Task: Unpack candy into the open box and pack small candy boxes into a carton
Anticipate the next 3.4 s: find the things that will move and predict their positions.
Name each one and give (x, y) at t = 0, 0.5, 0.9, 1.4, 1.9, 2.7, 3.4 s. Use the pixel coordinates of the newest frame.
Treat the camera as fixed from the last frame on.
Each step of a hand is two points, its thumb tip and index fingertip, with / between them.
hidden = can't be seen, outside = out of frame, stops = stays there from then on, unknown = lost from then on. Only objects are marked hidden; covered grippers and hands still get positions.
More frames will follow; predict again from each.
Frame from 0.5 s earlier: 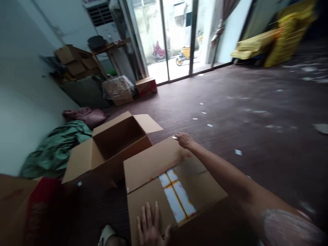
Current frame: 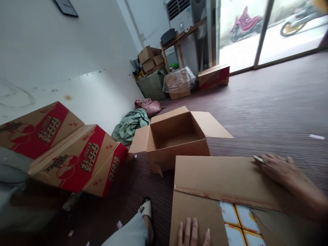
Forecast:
large brown carton of candy boxes: (236, 208) (223, 229) (207, 234) (197, 244) (198, 238) (199, 230) (196, 224)
small box cutter: (315, 196) outside outside outside (208, 224) outside (219, 241)
left hand: (205, 236)/(207, 228) (189, 183)/(180, 167) outside/(179, 237) (171, 219)/(161, 200) (176, 222)/(164, 199) (177, 222)/(163, 198) (214, 188)/(203, 171)

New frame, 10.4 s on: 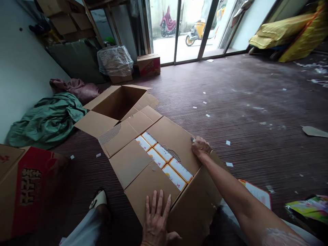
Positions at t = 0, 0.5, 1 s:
large brown carton of candy boxes: (161, 171) (160, 163) (162, 182)
small box cutter: (194, 140) (194, 137) (209, 188)
left hand: (178, 232)/(170, 197) (172, 212)/(176, 193) (122, 232)/(137, 203)
right hand: (196, 140)/(196, 141) (197, 138)/(196, 138) (216, 190)/(213, 190)

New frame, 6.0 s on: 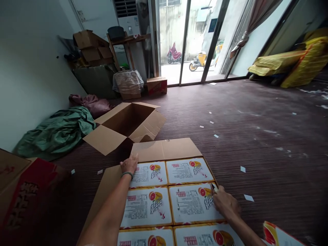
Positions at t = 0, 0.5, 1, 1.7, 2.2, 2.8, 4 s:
large brown carton of candy boxes: (167, 198) (152, 187) (156, 220) stops
small box cutter: (215, 189) (193, 177) (179, 192) (189, 185) (191, 189) (188, 189) hidden
pink and white grapefruit candy box: (146, 206) (146, 206) outside (143, 239) (153, 236) outside outside
right hand: (217, 192)/(215, 194) (198, 181)/(194, 182) (181, 193)/(181, 196) (192, 187)/(185, 185) (195, 187)/(187, 188) (188, 196)/(191, 183) outside

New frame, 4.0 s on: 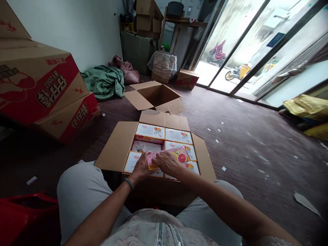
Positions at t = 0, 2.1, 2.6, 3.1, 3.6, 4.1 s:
small box cutter: hidden (203, 146) (193, 157) hidden hidden hidden
pink and white grapefruit candy box: (169, 157) hidden hidden (214, 167) hidden hidden
pink and white grapefruit candy box: (136, 164) (138, 160) (139, 162) (157, 163) (179, 165) (179, 163)
left hand: (156, 169)/(152, 153) (137, 161)/(137, 152) (135, 163)/(138, 153) unknown
right hand: (156, 163)/(156, 163) (200, 146)/(201, 145) (198, 153)/(195, 156) (197, 159)/(197, 163) unknown

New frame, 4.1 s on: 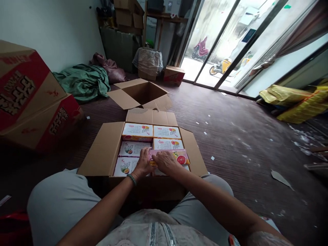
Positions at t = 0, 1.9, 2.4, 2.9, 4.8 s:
pink and white grapefruit candy box: (168, 159) (197, 157) (207, 157) stops
pink and white grapefruit candy box: (167, 171) (167, 171) (156, 168) (145, 164) (192, 137)
right hand: (157, 160)/(156, 159) (207, 153)/(208, 153) (199, 142)/(195, 143) (167, 157)/(165, 159) (204, 145)/(211, 141)

